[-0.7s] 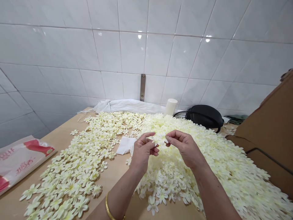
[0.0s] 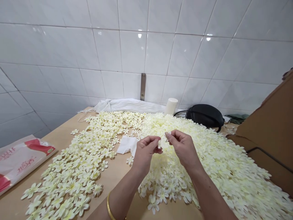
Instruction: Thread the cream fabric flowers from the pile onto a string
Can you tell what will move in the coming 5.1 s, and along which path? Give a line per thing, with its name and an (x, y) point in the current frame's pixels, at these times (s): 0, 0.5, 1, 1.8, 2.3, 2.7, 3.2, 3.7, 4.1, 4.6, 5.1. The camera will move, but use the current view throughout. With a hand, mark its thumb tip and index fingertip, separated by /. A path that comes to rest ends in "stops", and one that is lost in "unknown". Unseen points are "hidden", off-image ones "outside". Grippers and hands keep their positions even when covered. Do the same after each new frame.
cream fabric flower: (163, 142) (161, 143) (160, 139) (160, 141) (159, 146) (155, 146) (155, 146) (159, 144) hidden hidden hidden
left hand: (161, 140)/(161, 141) (160, 141)/(161, 140) (160, 139)/(159, 143) (162, 139)/(157, 142) (161, 137)/(157, 143) (157, 139)/(152, 141) (158, 139)/(153, 143) (161, 141)/(159, 139) (158, 139)/(158, 142) (160, 144)/(157, 148) (94, 188)/(97, 192)
right hand: (166, 133)/(171, 143) (166, 131)/(174, 143) (161, 137)/(166, 144) (161, 140)/(166, 150) (158, 141)/(167, 148) (164, 140)/(172, 145) (170, 135)/(171, 140) (159, 145)/(161, 149) (165, 134)/(170, 143) (163, 134)/(174, 146) (171, 135)/(174, 138)

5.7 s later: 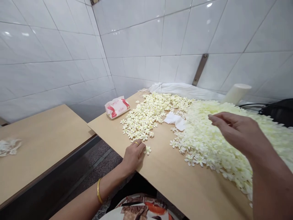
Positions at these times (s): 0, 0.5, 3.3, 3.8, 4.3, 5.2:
cream fabric flower: (147, 150) (151, 150) (217, 112) (219, 110) (218, 108) (216, 106)
left hand: (144, 147)/(147, 151) (150, 151)/(149, 155) (222, 111)/(219, 114) (217, 109)/(221, 113) (220, 111)/(213, 110) (219, 108)/(213, 111)

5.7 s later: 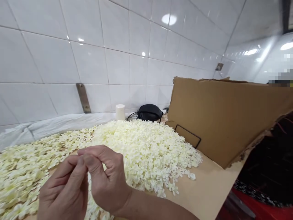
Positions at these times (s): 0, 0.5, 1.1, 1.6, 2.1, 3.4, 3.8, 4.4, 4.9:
cream fabric flower: (88, 155) (94, 153) (90, 155) (87, 156) (83, 157) (93, 156) (96, 154) (93, 155) (91, 163)
left hand: (82, 162)/(86, 163) (95, 159)/(89, 155) (88, 156)/(86, 153) (83, 159)/(80, 162) (84, 161)/(89, 156) (94, 159)/(91, 159) (94, 159)/(93, 159) (93, 156)/(91, 160) (93, 157)/(90, 162)
right hand: (86, 155)/(69, 153) (97, 146)/(91, 154) (93, 148)/(99, 158) (94, 149)/(98, 151) (84, 160)/(86, 162) (98, 156)/(93, 160) (100, 157)/(99, 160) (97, 159)/(101, 159) (111, 144)/(109, 148)

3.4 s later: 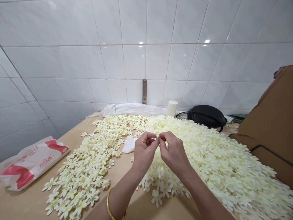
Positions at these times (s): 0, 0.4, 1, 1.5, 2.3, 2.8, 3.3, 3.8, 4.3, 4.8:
cream fabric flower: (158, 137) (161, 137) (161, 137) (157, 143) (158, 142) (159, 141) (151, 140) (151, 136) (156, 140) (163, 136)
left hand: (160, 140)/(157, 139) (161, 140)/(159, 140) (161, 137)/(157, 140) (160, 139)/(156, 142) (157, 143)/(159, 148) (161, 143)/(158, 143) (153, 141)/(149, 141) (152, 136)/(149, 135) (157, 138)/(148, 122) (158, 138)/(157, 141)
right hand: (162, 140)/(157, 141) (163, 141)/(162, 143) (163, 142)/(166, 143) (171, 134)/(168, 137) (161, 141)/(160, 144) (160, 141)/(161, 144) (157, 145)/(150, 143) (157, 140)/(151, 136) (156, 143)/(152, 140) (166, 130)/(162, 140)

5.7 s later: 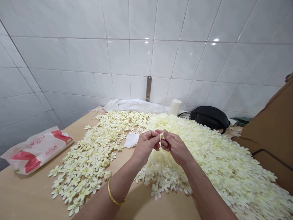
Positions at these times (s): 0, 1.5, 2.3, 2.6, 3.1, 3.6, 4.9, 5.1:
cream fabric flower: (162, 136) (161, 137) (150, 142) (163, 139) (163, 136) (162, 137) (162, 139) (158, 138)
left hand: (163, 137)/(160, 141) (163, 141)/(160, 139) (153, 138)/(150, 135) (166, 136)/(159, 140) (166, 140)/(159, 141) (162, 140)/(157, 137) (161, 137)/(159, 139) (161, 140)/(160, 136)
right hand: (163, 130)/(158, 136) (162, 130)/(166, 137) (161, 133)/(162, 139) (164, 131)/(166, 142) (164, 130)/(164, 139) (165, 134)/(167, 136) (163, 134)/(163, 141) (169, 132)/(171, 136)

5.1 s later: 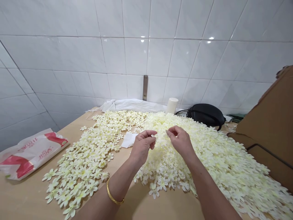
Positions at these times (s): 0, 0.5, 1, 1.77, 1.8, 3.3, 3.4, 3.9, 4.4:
left hand: (158, 138)/(156, 135) (158, 140)/(154, 135) (160, 139)/(154, 139) (161, 139)/(155, 139) (161, 139)/(155, 140) (161, 139)/(153, 140) (163, 140)/(154, 140) (154, 133)/(150, 137) (155, 132)/(149, 135)
right hand: (166, 131)/(168, 135) (156, 135)/(159, 141) (161, 128)/(162, 141) (162, 130)/(160, 136) (160, 132)/(159, 138) (158, 132)/(160, 139) (157, 135)/(161, 139) (155, 135)/(155, 139) (157, 134)/(162, 139)

